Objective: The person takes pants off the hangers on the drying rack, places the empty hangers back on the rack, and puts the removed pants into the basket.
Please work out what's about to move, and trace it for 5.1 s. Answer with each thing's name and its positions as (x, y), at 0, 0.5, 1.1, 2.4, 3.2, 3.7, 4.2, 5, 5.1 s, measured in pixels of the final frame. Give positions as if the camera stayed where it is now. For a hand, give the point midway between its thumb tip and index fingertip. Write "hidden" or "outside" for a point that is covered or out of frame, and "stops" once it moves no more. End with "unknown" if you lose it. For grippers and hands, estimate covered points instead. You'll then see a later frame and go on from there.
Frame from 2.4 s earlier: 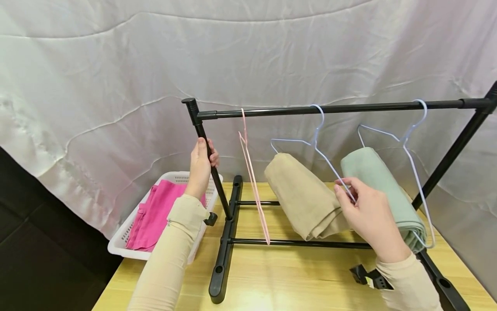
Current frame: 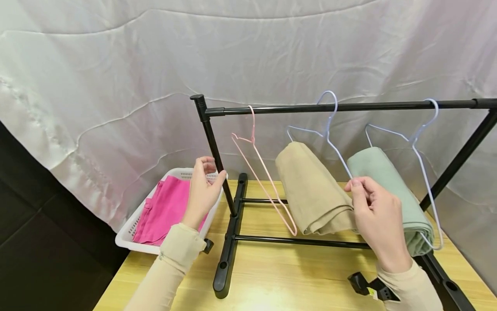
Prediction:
khaki folded pants: (312, 190) (313, 195) (311, 209) (304, 230) (297, 234) (292, 233) (287, 236) (281, 240) (279, 241)
light blue wire hanger: (327, 143) (330, 147) (324, 161) (312, 185) (310, 189) (308, 190) (304, 193) (297, 204) (295, 205)
left hand: (222, 166) (250, 194) (276, 206) (288, 210) (287, 214) (283, 212) (278, 211) (270, 216) (269, 216)
right hand: (350, 185) (354, 194) (351, 212) (340, 238) (335, 237) (331, 236) (326, 237) (317, 244) (316, 243)

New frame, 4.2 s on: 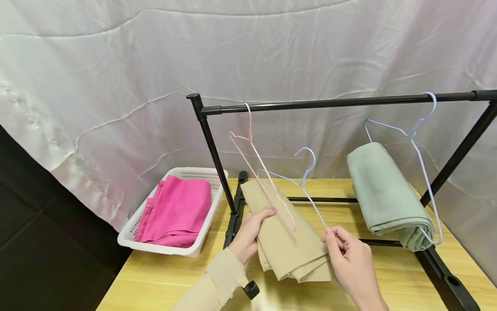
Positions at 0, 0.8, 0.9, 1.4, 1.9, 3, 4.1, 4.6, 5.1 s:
khaki folded pants: (286, 233) (280, 238) (278, 238) (265, 236) (250, 227) (237, 216) (222, 219) (214, 218) (207, 216)
light blue wire hanger: (302, 190) (295, 201) (294, 202) (292, 205) (291, 205) (295, 204) (291, 211) (288, 212) (287, 212)
left hand: (277, 209) (269, 214) (268, 214) (254, 212) (242, 202) (227, 190) (210, 188) (202, 190) (194, 187)
right hand: (324, 234) (316, 241) (314, 240) (315, 245) (314, 245) (315, 242) (309, 244) (307, 248) (305, 248)

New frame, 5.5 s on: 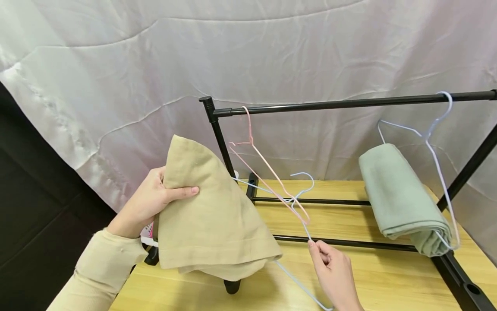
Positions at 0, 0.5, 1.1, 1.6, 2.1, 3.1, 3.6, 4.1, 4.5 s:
khaki folded pants: (210, 214) (202, 211) (194, 209) (188, 207) (181, 203) (177, 195) (174, 191) (169, 183) (161, 175)
left hand: (199, 187) (191, 185) (183, 181) (173, 181) (166, 179) (159, 172) (156, 168) (148, 162) (145, 157)
right hand: (311, 250) (312, 250) (312, 251) (311, 253) (311, 253) (315, 252) (317, 253) (320, 255) (322, 257)

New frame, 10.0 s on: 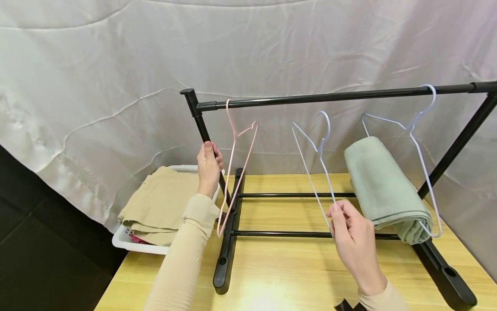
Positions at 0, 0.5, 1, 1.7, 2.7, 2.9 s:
light blue wire hanger: (318, 164) (311, 142) (310, 137) (308, 146) (310, 157) (310, 157)
right hand: (332, 211) (326, 186) (322, 175) (317, 182) (329, 185) (342, 185)

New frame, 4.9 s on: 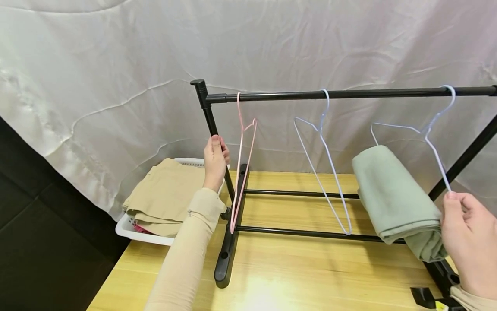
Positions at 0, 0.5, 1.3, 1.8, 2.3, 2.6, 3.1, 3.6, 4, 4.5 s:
sage green folded pants: (396, 200) (393, 198) (384, 185) (375, 197) (381, 188) (377, 197) (352, 215) (331, 217) (323, 217) (317, 220)
light blue wire hanger: (426, 141) (423, 141) (414, 127) (398, 139) (412, 133) (405, 143) (370, 165) (343, 172) (336, 171) (333, 173)
left hand: (221, 140) (221, 140) (222, 140) (221, 145) (231, 182) (265, 227) (310, 226) (311, 208) (308, 202) (306, 200)
right hand: (447, 199) (449, 202) (444, 193) (432, 204) (440, 204) (436, 215) (402, 232) (372, 233) (365, 232) (364, 234)

